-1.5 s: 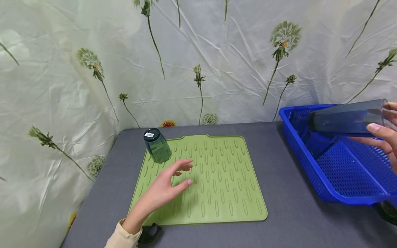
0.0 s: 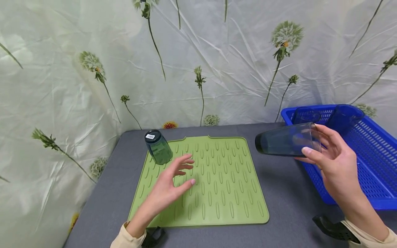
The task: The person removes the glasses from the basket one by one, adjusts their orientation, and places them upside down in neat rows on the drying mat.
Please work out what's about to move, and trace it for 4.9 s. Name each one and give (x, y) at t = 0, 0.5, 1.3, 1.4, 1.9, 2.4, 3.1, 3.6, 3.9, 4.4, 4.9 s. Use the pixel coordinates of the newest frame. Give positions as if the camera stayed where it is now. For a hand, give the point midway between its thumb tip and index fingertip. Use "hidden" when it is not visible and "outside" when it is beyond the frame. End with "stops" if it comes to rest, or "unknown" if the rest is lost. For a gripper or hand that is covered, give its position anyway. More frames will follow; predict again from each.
dark tinted drinking glass: (288, 141) (276, 143) (254, 160) (251, 162) (239, 175) (233, 183) (227, 184) (223, 181) (220, 176) (209, 167) (200, 163)
left hand: (191, 168) (190, 164) (205, 176) (207, 177) (213, 186) (217, 191) (211, 188) (207, 184) (203, 181) (191, 169) (185, 160)
right hand: (310, 137) (298, 141) (273, 155) (269, 157) (256, 171) (248, 177) (243, 181) (240, 182) (242, 179) (244, 176) (246, 175)

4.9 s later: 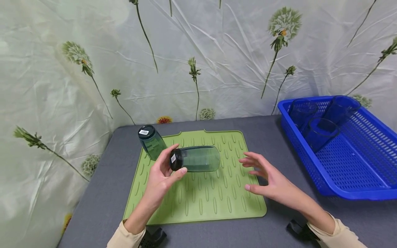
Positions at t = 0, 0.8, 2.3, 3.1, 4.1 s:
dark tinted drinking glass: (196, 159) (190, 166) (185, 152) (189, 142) (197, 140)
left hand: (180, 157) (179, 161) (180, 143) (186, 131) (194, 130)

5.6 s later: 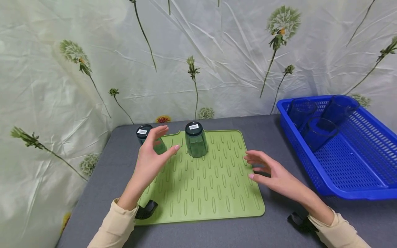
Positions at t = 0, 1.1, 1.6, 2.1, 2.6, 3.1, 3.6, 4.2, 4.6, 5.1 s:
left hand: (172, 138) (209, 186) (211, 191) (215, 195) (216, 196) (216, 197) (216, 197) (215, 196) (213, 193) (211, 191)

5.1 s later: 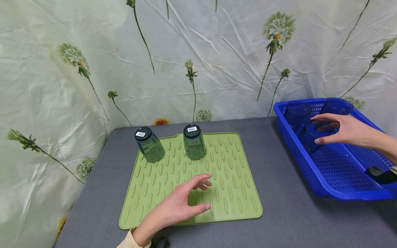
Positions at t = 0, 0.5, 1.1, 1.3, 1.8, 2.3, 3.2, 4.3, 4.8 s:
dark tinted drinking glass: (317, 136) (322, 131) (332, 120) (335, 116) (332, 116) (317, 124) (281, 140) (243, 162) (231, 177)
left hand: (210, 193) (210, 192) (208, 190) (207, 189) (201, 183) (196, 175) (194, 170) (206, 180) (211, 187)
right hand: (313, 130) (320, 124) (338, 113) (343, 109) (352, 110) (342, 120) (306, 137) (263, 158) (250, 171)

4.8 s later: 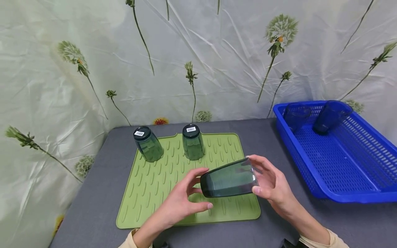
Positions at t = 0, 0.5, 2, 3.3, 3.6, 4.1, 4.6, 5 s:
dark tinted drinking glass: (229, 179) (224, 184) (212, 177) (209, 163) (215, 163) (219, 157) (223, 148) (227, 144)
left hand: (209, 188) (209, 190) (196, 181) (199, 161) (208, 158) (218, 151) (225, 142) (229, 136)
right hand: (248, 173) (243, 179) (250, 170) (255, 165) stops

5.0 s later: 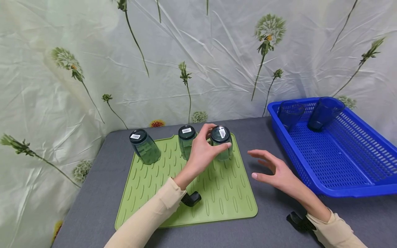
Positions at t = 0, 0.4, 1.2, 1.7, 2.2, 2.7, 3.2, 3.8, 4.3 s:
left hand: (223, 136) (223, 132) (225, 131) (225, 128) (226, 126) (219, 130) (205, 144) (187, 164) (184, 183)

